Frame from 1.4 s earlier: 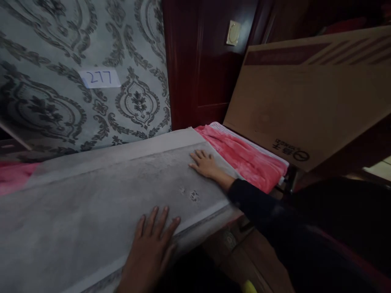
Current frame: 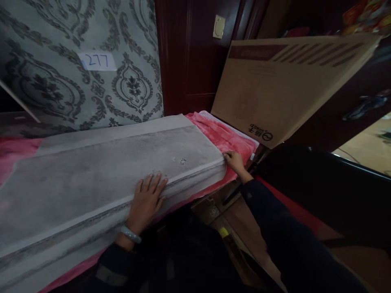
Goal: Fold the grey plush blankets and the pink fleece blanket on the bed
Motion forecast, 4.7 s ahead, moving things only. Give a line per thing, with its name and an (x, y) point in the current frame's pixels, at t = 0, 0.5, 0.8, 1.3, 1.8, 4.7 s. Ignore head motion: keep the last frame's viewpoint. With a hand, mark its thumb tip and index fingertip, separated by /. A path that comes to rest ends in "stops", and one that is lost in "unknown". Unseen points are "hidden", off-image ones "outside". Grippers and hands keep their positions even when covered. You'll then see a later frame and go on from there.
grey plush blanket: (113, 171) (113, 170) (114, 181) stops
left hand: (162, 194)/(167, 180) (162, 195)/(167, 181) (164, 196)/(169, 181) (87, 224)/(79, 210) (41, 232)/(40, 215) (142, 151)/(140, 145)
right hand: (224, 155)/(221, 154) (225, 157)/(224, 160) (212, 155)/(212, 149) unknown

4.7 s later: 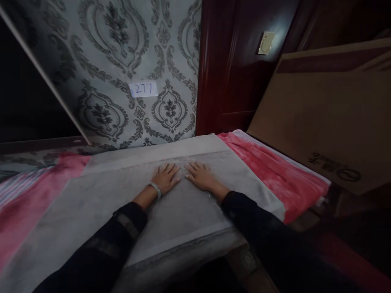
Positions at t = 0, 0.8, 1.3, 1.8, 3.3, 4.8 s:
grey plush blanket: (156, 203) (156, 203) (156, 203) (150, 207) (157, 196) (169, 171)
left hand: (174, 176)/(172, 167) (101, 206)/(102, 195) unknown
right hand: (187, 173)/(186, 163) (238, 177)/(237, 168) (270, 195)/(266, 184) (285, 200)/(282, 203) (251, 211)/(246, 194) (254, 215)/(251, 194)

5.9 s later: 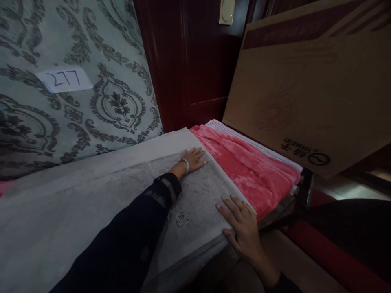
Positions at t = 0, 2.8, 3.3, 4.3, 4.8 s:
grey plush blanket: (92, 212) (103, 271) (96, 270) (129, 229) (135, 227)
left hand: (206, 162)/(205, 152) outside outside (137, 275)/(140, 265) (144, 267)/(148, 255)

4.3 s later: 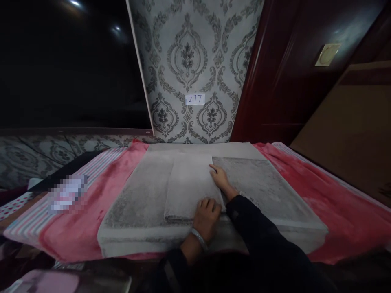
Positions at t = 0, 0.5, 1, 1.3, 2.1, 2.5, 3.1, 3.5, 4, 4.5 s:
grey plush blanket: (211, 187) (216, 190) (214, 195) (205, 194) (190, 192) (168, 185) (168, 184) (172, 189) (181, 186) (178, 185)
left hand: (218, 212)/(220, 209) (223, 211)/(226, 206) (171, 205)/(170, 198) (173, 220)/(171, 207) (167, 229)/(180, 203) (157, 226)/(169, 203) (125, 222)/(136, 205) (136, 218)/(144, 202) (169, 214)/(179, 204) (173, 208)/(181, 198)
right hand: (212, 172)/(208, 166) (216, 171)/(212, 164) (216, 173)/(212, 166) (202, 163)/(199, 157) (176, 159)/(180, 159) (174, 139)/(177, 143) (176, 161)/(175, 155) (189, 161)/(191, 157) (187, 162)/(184, 156) (181, 163)/(183, 154)

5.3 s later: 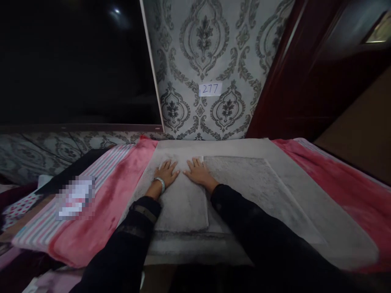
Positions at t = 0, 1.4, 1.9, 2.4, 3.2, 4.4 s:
grey plush blanket: (203, 197) (210, 192) (212, 193) (200, 182) (197, 196) (194, 194)
left hand: (178, 171)/(176, 162) (206, 204)/(208, 190) (205, 205)/(209, 191) (182, 171)/(186, 174) (176, 185)/(176, 182) unknown
right hand: (183, 171)/(188, 162) (296, 209)/(290, 205) (301, 198)/(288, 196) unknown

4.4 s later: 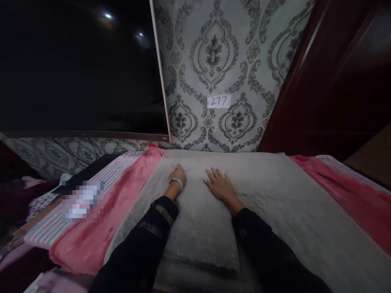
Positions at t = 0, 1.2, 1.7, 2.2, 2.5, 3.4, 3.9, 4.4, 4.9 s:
grey plush blanket: (197, 210) (197, 210) (191, 208) (197, 202) (230, 197) (234, 210) (234, 214) (231, 218) (227, 216)
right hand: (204, 180)/(205, 170) (213, 179)/(217, 169) (222, 187)/(220, 180) (225, 192)/(221, 184) (256, 165)/(246, 158) (289, 214)/(290, 211) (277, 209)/(277, 205) unknown

